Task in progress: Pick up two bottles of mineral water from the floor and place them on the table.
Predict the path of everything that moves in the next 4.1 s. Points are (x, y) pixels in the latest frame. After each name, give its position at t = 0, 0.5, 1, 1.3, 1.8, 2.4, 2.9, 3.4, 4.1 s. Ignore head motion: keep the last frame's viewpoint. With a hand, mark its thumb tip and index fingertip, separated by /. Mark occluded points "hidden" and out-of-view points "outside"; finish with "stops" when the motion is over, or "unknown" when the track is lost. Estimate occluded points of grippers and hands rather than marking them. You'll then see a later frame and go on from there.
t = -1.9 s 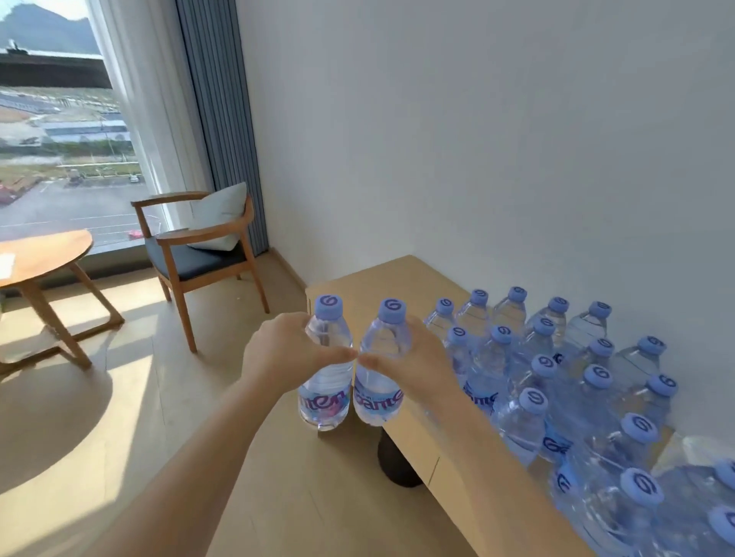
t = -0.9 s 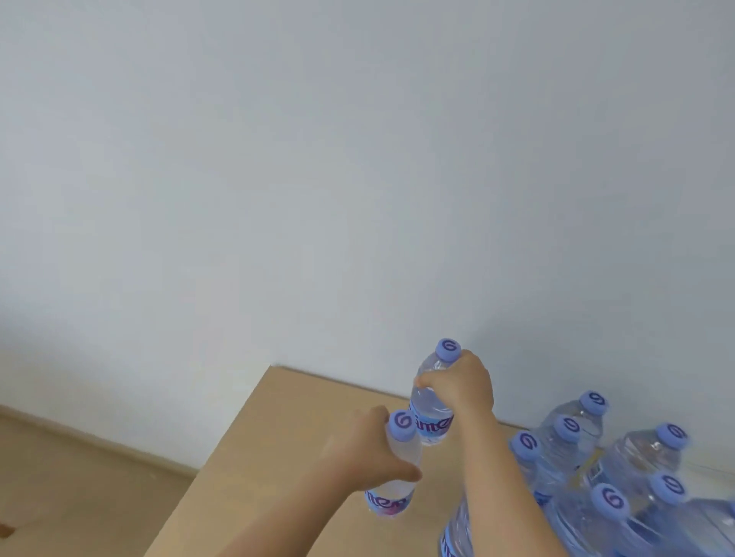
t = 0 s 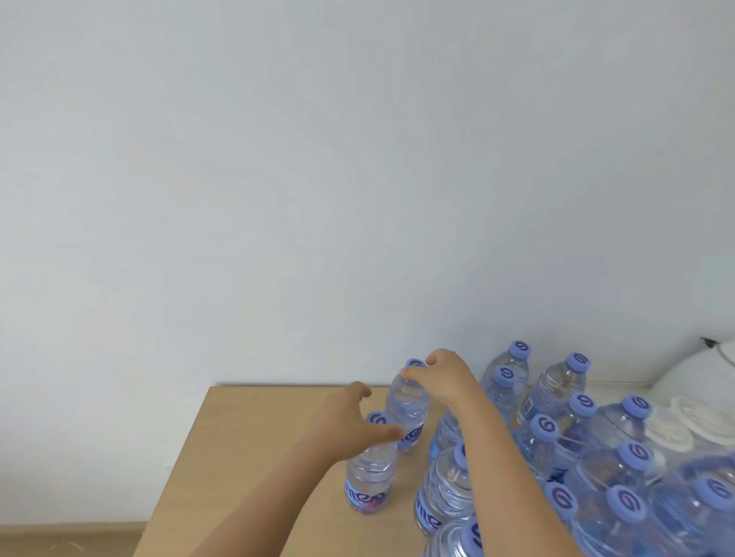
left hand: (402, 428)/(371, 389) (675, 354)/(633, 332) outside unknown
right hand: (407, 372)/(425, 380) (655, 383)/(661, 374) outside unknown

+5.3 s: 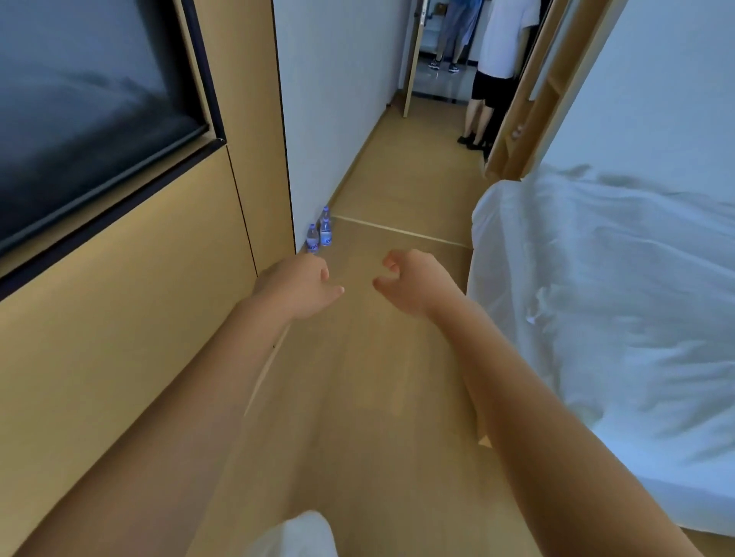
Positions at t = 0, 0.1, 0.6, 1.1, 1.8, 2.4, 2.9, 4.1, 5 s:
clear water bottle with blue cap: (312, 239) (312, 239) (312, 239) (312, 239) (312, 239) (313, 239) (317, 211) (345, 127) (333, 312)
clear water bottle with blue cap: (325, 232) (325, 232) (325, 232) (325, 232) (325, 232) (325, 232) (328, 206) (343, 108) (279, 283)
left hand: (343, 283)/(326, 281) (338, 260)/(323, 262) (341, 175)/(332, 178) (355, 147)/(349, 147) (332, 165)/(321, 168) (321, 233)/(315, 234) (323, 204)/(319, 202) (356, 94)/(343, 98) (321, 252)/(318, 294)
right hand: (376, 273)/(381, 256) (370, 250)/(375, 237) (361, 177)/(366, 176) (378, 147)/(378, 148) (351, 156)/(351, 161) (330, 230)/(327, 224) (328, 205)/(323, 202) (353, 100)/(335, 102) (308, 277)/(274, 289)

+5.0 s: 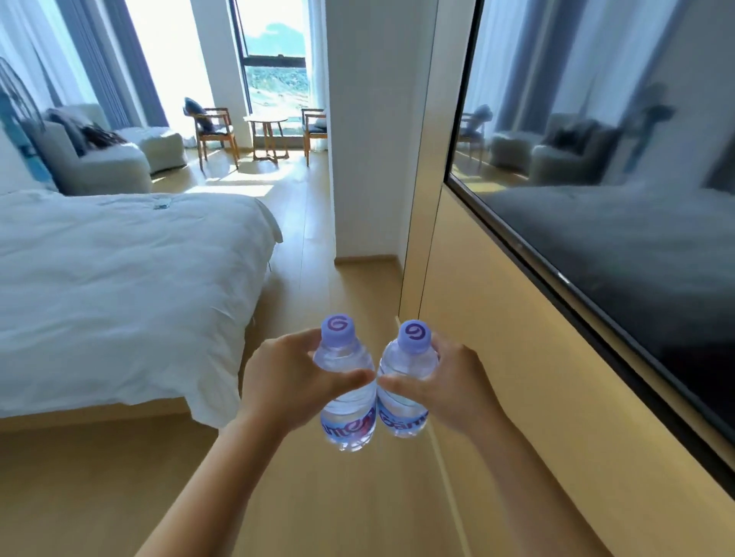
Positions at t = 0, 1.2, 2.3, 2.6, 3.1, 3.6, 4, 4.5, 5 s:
clear water bottle with blue cap: (345, 385) (297, 171) (277, 123) (280, 117) (283, 105) (280, 98) (290, 96) (303, 91) (310, 88)
clear water bottle with blue cap: (405, 381) (321, 189) (293, 133) (294, 128) (295, 114) (291, 107) (299, 102) (311, 98) (320, 96)
left hand: (369, 370)/(352, 344) (306, 169)/(301, 176) (283, 124)/(279, 128) (286, 120)/(283, 119) (288, 107)/(286, 109) (285, 101)/(283, 101) (294, 99)/(293, 99) (306, 93)/(306, 94) (313, 91)/(314, 92)
right hand: (378, 381)/(396, 354) (310, 188)/(318, 184) (287, 134)/(290, 130) (289, 128)/(291, 125) (291, 115)/(294, 112) (288, 107)/(291, 105) (296, 104)/(298, 100) (308, 98)/(311, 97) (318, 95)/(321, 95)

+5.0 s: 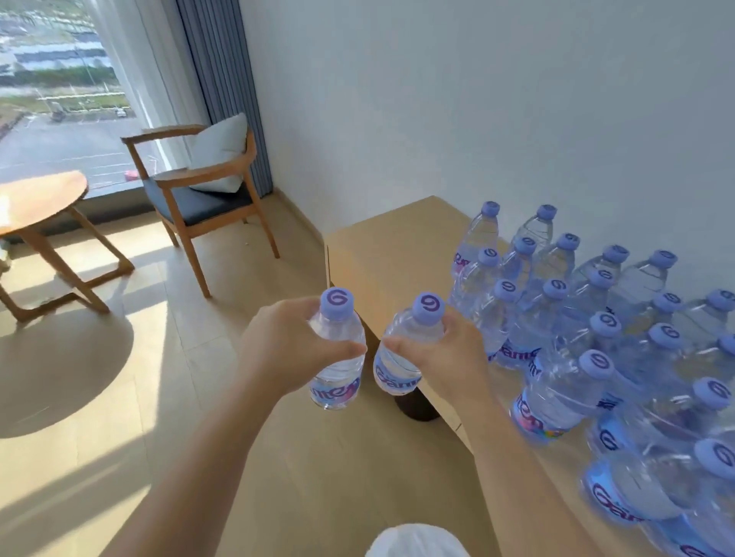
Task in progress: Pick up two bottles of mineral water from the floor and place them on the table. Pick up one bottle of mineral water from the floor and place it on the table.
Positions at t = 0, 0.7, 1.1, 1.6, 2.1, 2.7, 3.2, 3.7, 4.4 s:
clear water bottle with blue cap: (335, 350) (393, 220) (403, 217) (401, 227) (399, 233) hidden hidden hidden hidden
clear water bottle with blue cap: (409, 346) (436, 233) (443, 237) (438, 239) (439, 245) hidden hidden hidden hidden
left hand: (361, 342)/(345, 324) (410, 235)/(401, 225) (417, 239)/(419, 223) (398, 258)/(388, 252) (448, 311)/(447, 312) unknown
right hand: (385, 336)/(402, 317) (421, 227)/(441, 223) (441, 230)/(451, 230) (435, 234)/(458, 233) (460, 339)/(468, 346) outside unknown

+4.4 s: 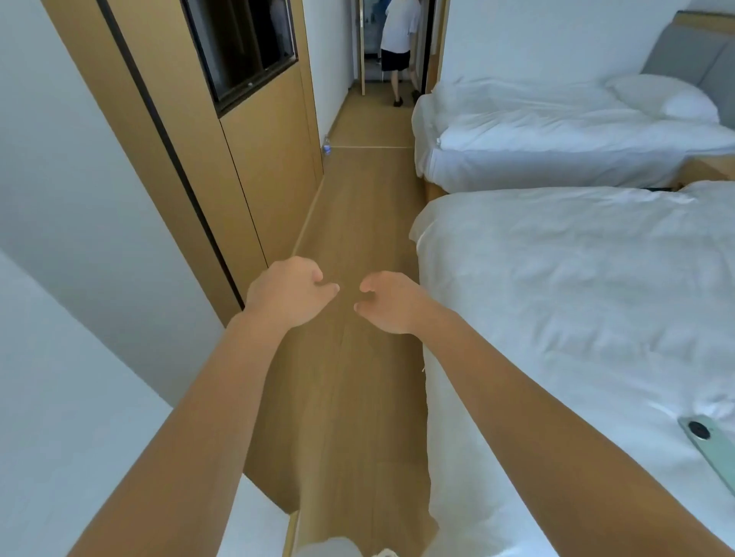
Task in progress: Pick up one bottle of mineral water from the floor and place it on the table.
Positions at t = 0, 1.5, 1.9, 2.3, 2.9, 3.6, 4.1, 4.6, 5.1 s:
left hand: (336, 279)/(322, 278) (361, 104)/(355, 107) (347, 94)/(341, 97) (346, 90)/(341, 92) (351, 73)/(347, 75) (342, 68)/(339, 69) (339, 69)/(337, 72) (327, 80)/(324, 83) (328, 118)/(322, 120)
right hand: (362, 299)/(365, 292) (370, 112)/(370, 112) (355, 100)/(356, 101) (354, 93)/(355, 95) (358, 77)/(358, 79) (351, 69)/(350, 71) (348, 67)/(346, 70) (336, 81)/(333, 84) (331, 121)/(327, 121)

